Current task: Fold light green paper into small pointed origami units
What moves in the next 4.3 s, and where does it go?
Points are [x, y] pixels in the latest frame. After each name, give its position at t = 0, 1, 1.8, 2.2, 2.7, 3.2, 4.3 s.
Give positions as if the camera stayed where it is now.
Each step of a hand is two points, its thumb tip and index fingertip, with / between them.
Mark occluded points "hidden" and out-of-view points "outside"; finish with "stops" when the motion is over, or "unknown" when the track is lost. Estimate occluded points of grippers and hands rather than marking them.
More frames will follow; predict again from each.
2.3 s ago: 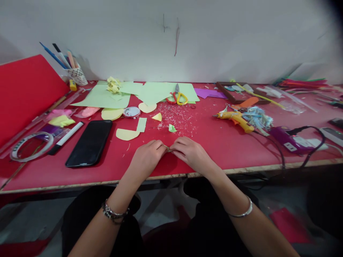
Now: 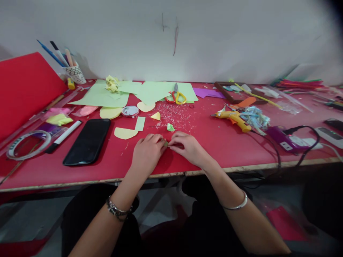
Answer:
thin wooden stick: [169, 145] [167, 147] [168, 147] hidden hidden hidden [166, 153]
light green folded paper unit: [166, 144] [165, 147] [164, 144] [162, 142] hidden hidden [162, 153]
left hand: [165, 146]/[165, 143] [165, 148]/[161, 150] [163, 149]/[162, 150] [164, 151]/[164, 147] [160, 148]/[163, 147] [162, 148]/[161, 147] [163, 154]/[162, 154]

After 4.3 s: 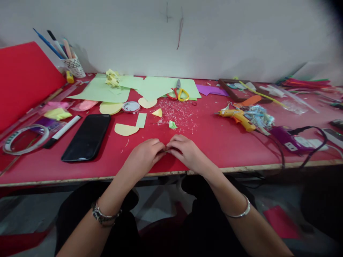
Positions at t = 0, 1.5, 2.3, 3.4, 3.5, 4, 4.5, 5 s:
thin wooden stick: [167, 151] [165, 147] [166, 148] [165, 148] [166, 146] [165, 145] [165, 144] [168, 144]
light green folded paper unit: [163, 151] [161, 148] [163, 148] [162, 148] [163, 146] stops
left hand: [165, 152]/[163, 152] [162, 148]/[161, 149] [161, 152]/[162, 146] [163, 149]/[160, 148] [163, 149]/[161, 147] [162, 147]/[160, 146] [162, 144]/[159, 146] [160, 143]/[158, 145]
right hand: [169, 149]/[166, 151] [169, 148]/[167, 150] [168, 146]/[166, 148] [167, 146]/[165, 148] [167, 145]/[164, 147] [168, 145]/[165, 147] [168, 145]/[163, 145] [166, 141]/[163, 144]

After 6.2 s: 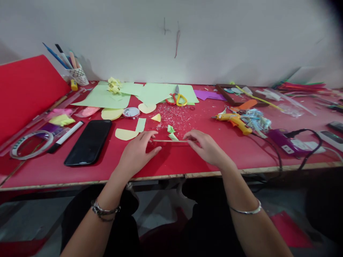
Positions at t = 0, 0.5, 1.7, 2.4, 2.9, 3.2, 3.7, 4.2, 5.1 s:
thin wooden stick: [171, 141] [195, 126] stops
light green folded paper unit: [173, 137] [173, 137] [158, 137] [165, 138] [165, 142] [168, 144] [159, 142] [148, 143] [150, 145]
light green folded paper unit: [170, 129] [170, 129] [169, 128] [169, 132] [168, 136] [167, 131] [166, 134] [166, 141] [160, 145]
left hand: [160, 146]/[158, 134] [162, 145]/[159, 130] [158, 141]/[163, 135] [160, 145]/[162, 141] [166, 147]/[165, 146] [162, 145]/[165, 143] [158, 140]/[158, 137] [158, 146]/[151, 135] [151, 139]/[154, 140]
right hand: [190, 141]/[185, 142] [181, 141]/[179, 134] [169, 131]/[168, 133] [173, 131]/[170, 127] [171, 134]/[168, 135] [170, 133]/[171, 133] [170, 133]/[166, 126] [168, 141]/[163, 142] [162, 145]/[157, 138]

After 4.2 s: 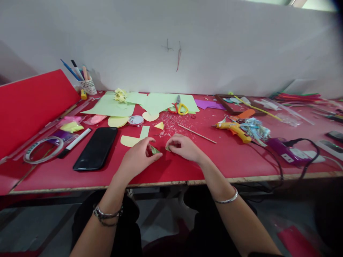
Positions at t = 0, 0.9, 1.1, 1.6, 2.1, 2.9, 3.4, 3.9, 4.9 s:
light green folded paper unit: [153, 150] [155, 151] [154, 150] [156, 150] [156, 150] [161, 151] stops
light green folded paper unit: [169, 148] [163, 151] [160, 153] [164, 147] [161, 152] [163, 150] [163, 150] [163, 150] [167, 154]
left hand: [162, 152]/[155, 142] [156, 146]/[158, 147] [155, 152]/[159, 143] [161, 149]/[161, 139] [155, 150]/[159, 142] [160, 156]/[162, 151] [161, 153]/[162, 151] [159, 156]/[163, 148] [160, 154]/[163, 151]
right hand: [171, 148]/[166, 149] [165, 152]/[160, 145] [164, 154]/[159, 151] [168, 149]/[162, 143] [163, 154]/[161, 150] [164, 155]/[160, 148] [164, 154]/[160, 148] [166, 153]/[162, 146] [171, 151]/[167, 152]

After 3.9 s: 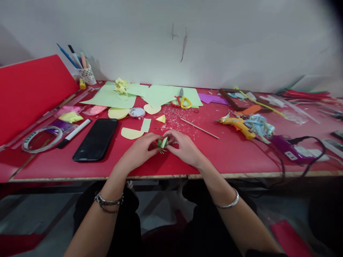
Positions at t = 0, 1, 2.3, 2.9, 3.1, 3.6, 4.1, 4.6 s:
light green folded paper unit: [160, 144] [161, 144] [164, 143] stops
light green folded paper unit: [165, 143] [169, 147] [172, 144] [169, 144] [169, 145] [168, 143] [168, 146] [168, 146]
right hand: [168, 146]/[163, 139] [173, 145]/[168, 146] [176, 147]/[168, 144] [170, 146]/[168, 146] [171, 146]/[169, 145] [170, 148]/[165, 142] stops

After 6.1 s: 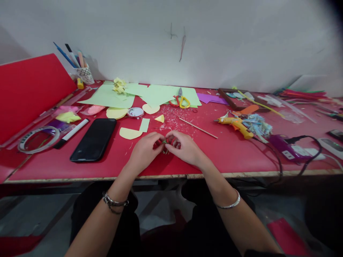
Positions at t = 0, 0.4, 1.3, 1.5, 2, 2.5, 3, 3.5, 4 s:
left hand: [162, 145]/[165, 144] [165, 144]/[166, 139] [166, 148]/[167, 144] [164, 147]/[166, 128] [164, 146]/[168, 129] [164, 144]/[168, 135] [164, 144]/[166, 142] [164, 144]/[165, 142] [166, 145]/[167, 145]
right hand: [167, 147]/[165, 141] [169, 143]/[165, 142] [169, 143]/[166, 142] [169, 143]/[165, 141] [170, 142]/[166, 138] [171, 140]/[168, 141] [171, 141]/[169, 142] [168, 142]/[168, 142] [169, 143]/[167, 139]

